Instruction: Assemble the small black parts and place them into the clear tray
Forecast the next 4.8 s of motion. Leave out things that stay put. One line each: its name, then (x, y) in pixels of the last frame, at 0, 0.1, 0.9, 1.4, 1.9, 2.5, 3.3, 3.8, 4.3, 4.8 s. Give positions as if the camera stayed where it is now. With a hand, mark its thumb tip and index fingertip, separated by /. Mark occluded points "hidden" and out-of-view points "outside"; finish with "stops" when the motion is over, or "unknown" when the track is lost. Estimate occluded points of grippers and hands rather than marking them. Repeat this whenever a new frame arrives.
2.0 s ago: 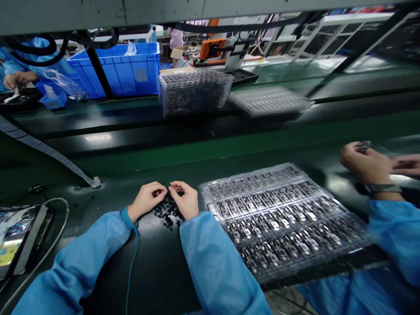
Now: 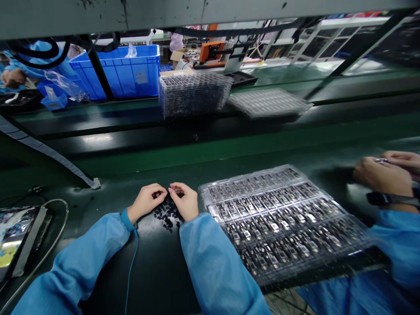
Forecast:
small black and silver circuit module: (196, 137) (196, 137) (196, 137) (196, 137) (196, 137) (180, 137) (178, 152) (171, 190) (181, 193) (183, 195)
left hand: (165, 194)/(167, 195) (165, 194)/(167, 195) (165, 193)/(167, 195) (161, 185)/(161, 185) (148, 153)/(153, 150) (175, 143)/(173, 139) (160, 160)/(158, 156) (164, 192)/(166, 187) (167, 194)/(165, 188) (167, 195)/(165, 188)
right hand: (171, 188)/(170, 186) (171, 189)/(169, 186) (172, 188)/(170, 186) (172, 188)/(170, 185) (173, 187)/(171, 185) (174, 186)/(172, 184) (174, 185)/(175, 179) (166, 191)/(168, 187) (169, 190)/(173, 186) (169, 191)/(172, 186)

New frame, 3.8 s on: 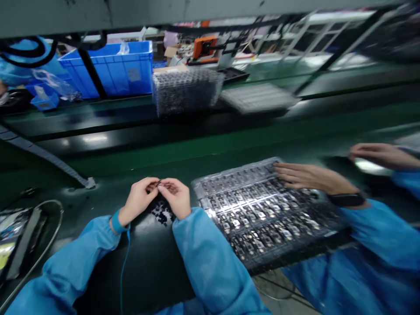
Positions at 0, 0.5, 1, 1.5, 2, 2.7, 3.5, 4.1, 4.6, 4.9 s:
small black and silver circuit module: (159, 182) (165, 183) (165, 184) (162, 184) (158, 183) (158, 183) (159, 183) (147, 180) (176, 174) (218, 176)
left hand: (157, 187)/(159, 182) (160, 188)/(159, 183) (160, 189)/(159, 183) (161, 190)/(159, 184) (160, 188)/(159, 182) (161, 188)/(159, 183) (161, 189)/(159, 184) (152, 183)/(147, 177) (144, 171)/(143, 166) (142, 171)/(142, 169)
right hand: (159, 186)/(161, 182) (162, 185)/(166, 181) (162, 186)/(165, 181) (162, 184)/(166, 181) (164, 183)/(167, 179) (161, 185)/(165, 179) (160, 186)/(166, 178) (151, 187)/(151, 186) (184, 176)/(183, 177) (224, 178)/(225, 180)

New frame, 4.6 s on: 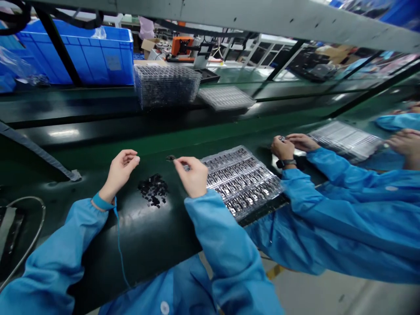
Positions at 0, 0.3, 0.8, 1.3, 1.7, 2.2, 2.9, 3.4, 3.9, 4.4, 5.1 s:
small black and silver circuit module: (171, 158) (204, 160) (194, 168) (191, 171) hidden hidden hidden hidden hidden hidden hidden
left hand: (139, 159)/(136, 155) (134, 161)/(132, 159) (134, 164)/(134, 161) (134, 164)/(134, 161) (139, 168)/(141, 167) (141, 170)/(143, 169) stops
right hand: (177, 161)/(176, 162) (208, 162)/(209, 164) (197, 169)/(198, 172) (195, 178)/(195, 179) (164, 179)/(163, 178) (156, 171)/(156, 174) (160, 168)/(155, 166) (164, 166)/(159, 165) stops

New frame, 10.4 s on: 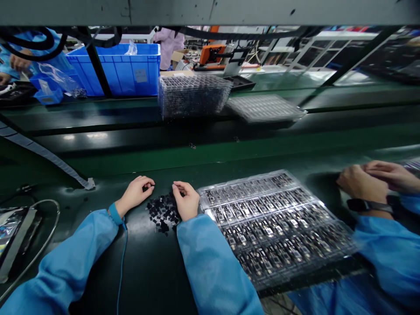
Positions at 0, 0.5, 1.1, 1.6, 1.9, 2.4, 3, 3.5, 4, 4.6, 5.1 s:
small black and silver circuit module: (192, 146) (192, 146) (192, 146) (192, 146) (192, 146) (192, 146) (168, 146) (155, 141) (160, 196) (155, 200) (155, 201)
left hand: (151, 187)/(154, 186) (151, 187)/(153, 186) (151, 187)/(154, 186) (151, 188)/(154, 186) (151, 187)/(154, 186) (149, 175)/(151, 174) (167, 151)/(163, 149) (155, 144)/(154, 141) (162, 193)/(161, 188) (164, 196)/(163, 190) (164, 196)/(163, 191)
right hand: (175, 186)/(173, 184) (175, 186)/(173, 184) (175, 186)/(173, 184) (175, 186)/(173, 184) (175, 186)/(173, 184) (175, 185)/(173, 183) (177, 184)/(174, 182) (176, 184)/(175, 181) (167, 189)/(170, 183) (166, 190)/(171, 185) (163, 193)/(167, 186)

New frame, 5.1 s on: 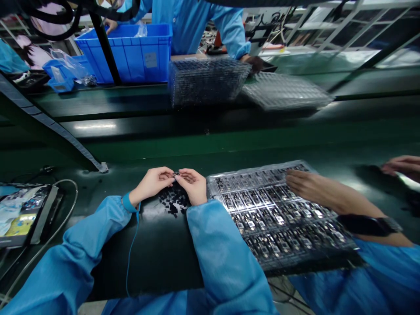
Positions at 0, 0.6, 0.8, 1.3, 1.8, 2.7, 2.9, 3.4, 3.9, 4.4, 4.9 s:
small black and silver circuit module: (175, 174) (179, 173) (183, 179) (195, 172) (228, 186) hidden hidden hidden hidden hidden hidden
small black and silver circuit module: (207, 132) (207, 132) (207, 132) (207, 132) (207, 132) (207, 132) (207, 132) (207, 132) (207, 132) (174, 133) (174, 129)
left hand: (176, 180)/(175, 176) (172, 174)/(169, 167) (171, 172)/(166, 168) (169, 171)/(167, 162) (157, 163)/(157, 158) (156, 164)/(158, 159) (156, 165)/(158, 159) (156, 165)/(158, 159) (158, 165)/(159, 160) (169, 140)/(165, 137) (166, 135)/(167, 132)
right hand: (175, 177)/(179, 171) (177, 175)/(177, 172) (169, 180)/(170, 178) (200, 177)/(198, 178) (233, 188)/(235, 190) (186, 197)/(187, 198) (186, 197)/(186, 198) (189, 195)/(188, 197) (183, 174)/(183, 171) (186, 175)/(188, 171) (187, 174)/(187, 172)

